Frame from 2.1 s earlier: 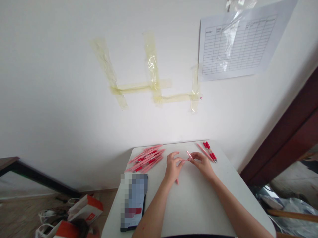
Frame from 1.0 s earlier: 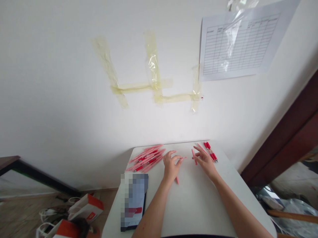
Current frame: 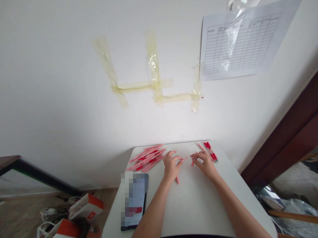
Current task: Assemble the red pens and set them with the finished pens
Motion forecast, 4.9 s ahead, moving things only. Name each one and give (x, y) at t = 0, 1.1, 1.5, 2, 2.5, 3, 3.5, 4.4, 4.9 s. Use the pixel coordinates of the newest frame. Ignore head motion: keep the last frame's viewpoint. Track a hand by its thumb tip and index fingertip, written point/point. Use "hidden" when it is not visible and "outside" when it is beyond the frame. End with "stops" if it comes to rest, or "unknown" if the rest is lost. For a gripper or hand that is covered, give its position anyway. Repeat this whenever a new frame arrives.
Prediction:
translucent pink upper pen barrel: (194, 160) (189, 166) (189, 167) (190, 160) (192, 156) (189, 160) (184, 161) (193, 153) (192, 153)
left hand: (182, 161)/(183, 160) (183, 160)/(182, 161) (185, 161)/(184, 162) (183, 161)/(183, 161) (182, 161)/(183, 162) (181, 160)/(182, 160) (182, 159)/(181, 159) (171, 162)/(172, 162) (175, 169)/(173, 170)
right hand: (193, 158)/(191, 157) (187, 164)/(186, 165) (186, 165)/(187, 166) (192, 160)/(188, 158) (193, 156)/(194, 151) (191, 161)/(191, 159) (187, 164)/(187, 163) (193, 155)/(191, 154) (192, 156)/(191, 156)

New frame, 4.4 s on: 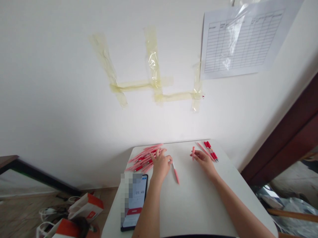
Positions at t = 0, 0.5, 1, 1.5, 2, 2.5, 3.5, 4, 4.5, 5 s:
translucent pink upper pen barrel: (193, 153) (192, 153) (193, 152) (193, 152) (192, 154) (191, 156) (190, 158) stops
pink lower pen barrel with white refill: (176, 177) (175, 176) (175, 165) (174, 165) (176, 159) (176, 160) (181, 161) stops
left hand: (171, 162)/(172, 162) (175, 169)/(173, 170) (177, 166)/(174, 163) (172, 164)/(173, 165) (175, 159)/(176, 159) (175, 161)/(176, 160) (180, 161)/(182, 161) stops
right hand: (193, 155)/(192, 153) (192, 155)/(191, 156) (192, 155)/(191, 155) (194, 155)/(193, 153) (194, 156)/(193, 154) (192, 158)/(191, 156) (191, 159)/(188, 157) (190, 159)/(187, 157) (192, 158)/(190, 157) (190, 162)/(188, 159)

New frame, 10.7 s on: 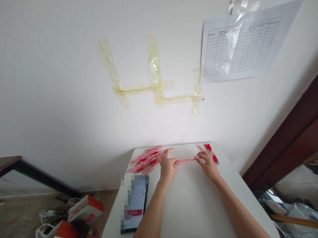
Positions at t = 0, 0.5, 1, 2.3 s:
translucent pink upper pen barrel: (192, 159) (196, 157) (207, 162) (205, 163)
pink lower pen barrel with white refill: (181, 161) (186, 162) (204, 173) (200, 172)
left hand: (178, 162)/(179, 162) (185, 166)/(184, 164) (188, 173)/(187, 162) (188, 173)/(187, 163)
right hand: (195, 157)/(196, 160) (199, 153)/(199, 156) (209, 150)/(208, 155) (209, 150)/(210, 158)

